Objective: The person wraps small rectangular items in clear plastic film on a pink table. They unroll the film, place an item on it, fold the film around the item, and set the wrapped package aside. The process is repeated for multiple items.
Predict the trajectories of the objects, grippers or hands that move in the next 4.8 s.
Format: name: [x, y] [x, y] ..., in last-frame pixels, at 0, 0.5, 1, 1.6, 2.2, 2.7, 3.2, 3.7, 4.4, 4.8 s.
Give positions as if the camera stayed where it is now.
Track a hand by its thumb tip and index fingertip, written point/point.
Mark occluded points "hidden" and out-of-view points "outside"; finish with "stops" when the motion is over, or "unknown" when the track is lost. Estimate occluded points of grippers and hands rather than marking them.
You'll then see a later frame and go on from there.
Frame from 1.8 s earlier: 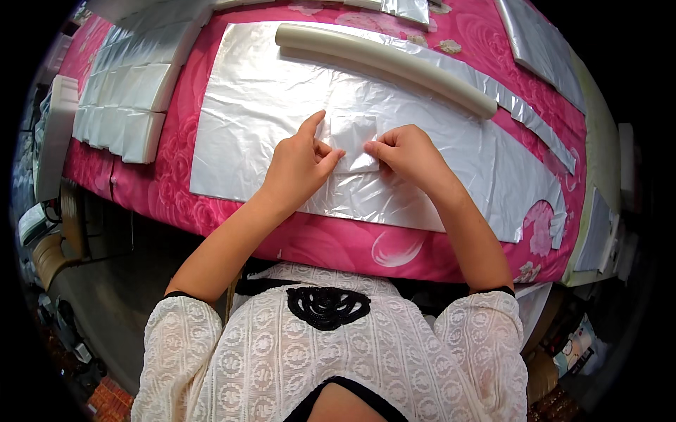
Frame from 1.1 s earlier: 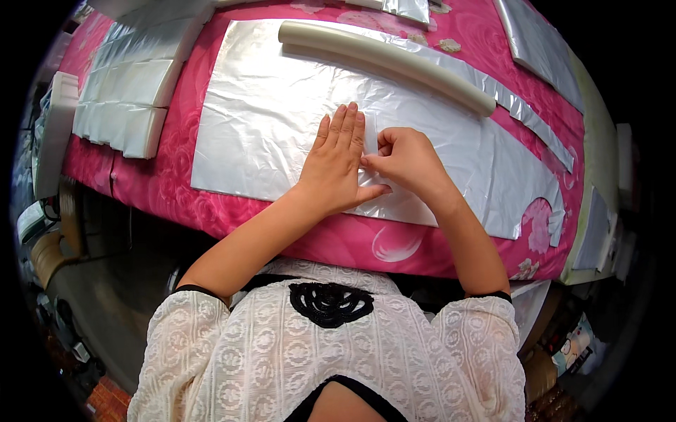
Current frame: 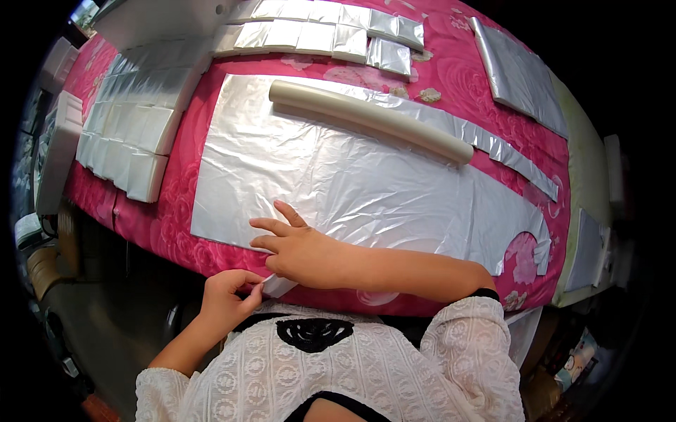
cream plastic pipe: [375, 115] [375, 115] [380, 133] [422, 218] [421, 216] [424, 219] [426, 221] [422, 213] [434, 219] [433, 220]
small folded plastic bag: [279, 285] [397, 59] stops
clear plastic bag with handles: [343, 179] [343, 179] [343, 179] [343, 179] [350, 172] [361, 176] [349, 168] [339, 170] stops
left hand: [260, 288]/[259, 280] [276, 276]/[277, 257] [302, 267]/[309, 249] [418, 253]/[429, 212] [423, 252]/[433, 217] unknown
right hand: [278, 268]/[284, 264] [412, 62]/[418, 66] [427, 178]/[434, 154] [513, 215]/[520, 200] [521, 204]/[528, 210] [555, 215]/[554, 212] [441, 253]/[451, 235] [389, 295]/[401, 280] [414, 301]/[428, 292] [412, 303]/[426, 295]

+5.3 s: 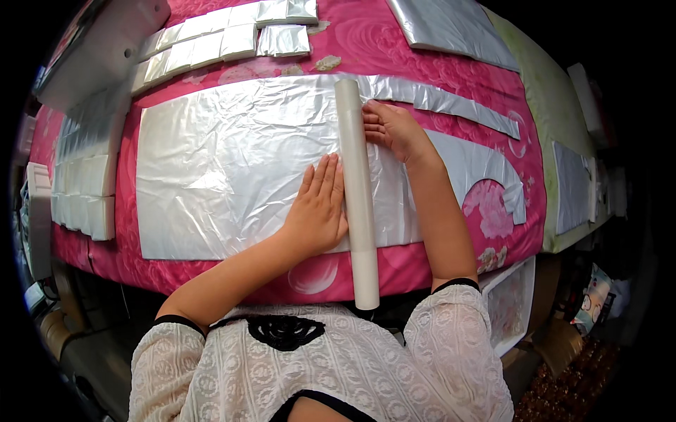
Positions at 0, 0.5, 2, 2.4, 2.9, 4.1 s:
cream plastic pipe: [358, 192] [358, 192] [350, 195] [225, 204] [172, 215] [204, 212]
clear plastic bag with handles: [269, 169] [268, 167] [254, 159] [216, 167] [202, 160] [252, 159]
right hand: [371, 101]/[361, 112] [525, 87]/[505, 77] [349, 234]/[337, 186] [218, 336]/[192, 312] [157, 225]/[142, 205] [182, 184]/[191, 155]

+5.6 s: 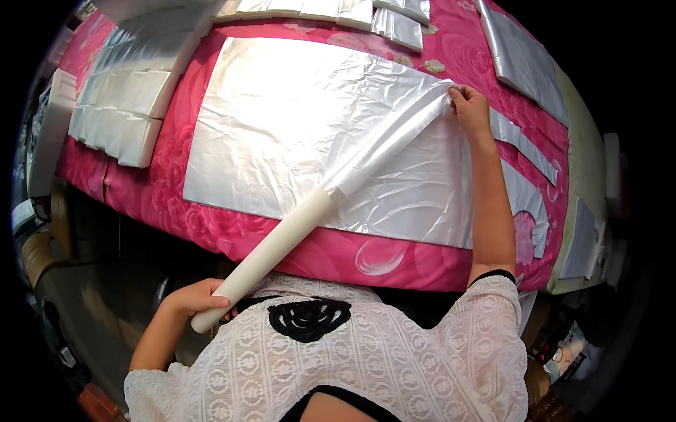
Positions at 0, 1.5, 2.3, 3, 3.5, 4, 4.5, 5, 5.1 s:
cream plastic pipe: [272, 251] [334, 178] [365, 73] stops
clear plastic bag with handles: [389, 139] [341, 154] [330, 168] [335, 174] [336, 190] [347, 134] [344, 146] [342, 162] [337, 179]
left hand: [229, 303]/[243, 297] [335, 284]/[343, 229] [312, 268]/[314, 228] [313, 239]/[334, 207] [324, 196]/[325, 164] [343, 198]/[344, 152] [333, 188]/[339, 160] [327, 213]/[330, 200] [320, 226]/[335, 203]
right hand: [449, 88]/[447, 92] [362, 196]/[348, 165] [353, 201]/[327, 177] [348, 195]/[332, 182] [356, 187]/[351, 175] [355, 156]/[357, 167] [354, 166]/[348, 134] [362, 179]/[345, 173] [352, 198]/[343, 189]

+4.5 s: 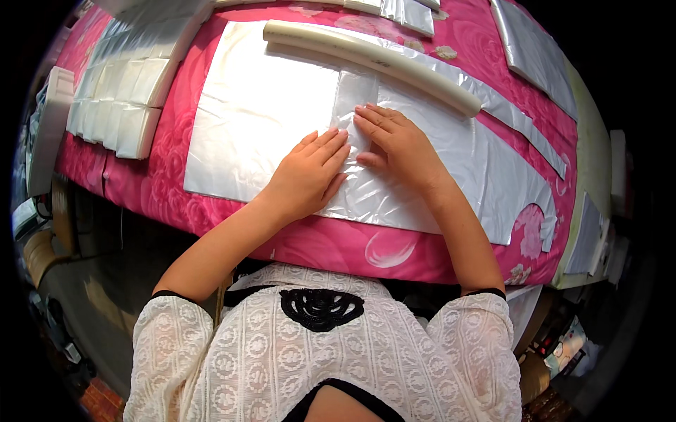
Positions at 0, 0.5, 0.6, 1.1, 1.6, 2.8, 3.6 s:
clear plastic bag with handles: [353, 132] [351, 149] [346, 167] [345, 144] [358, 141] [402, 39] [408, 24]
left hand: [341, 177]/[348, 147] [335, 202]/[339, 189] [328, 216]/[345, 193] [328, 152]/[317, 113] [371, 186]/[354, 117] [295, 174]/[288, 125] [310, 188]/[311, 143]
right hand: [364, 153]/[358, 120] [372, 167]/[355, 161] [362, 187]/[353, 178] [362, 151]/[366, 159] [360, 156]/[370, 159] [414, 51]/[421, 42] [401, 22]/[423, 25]

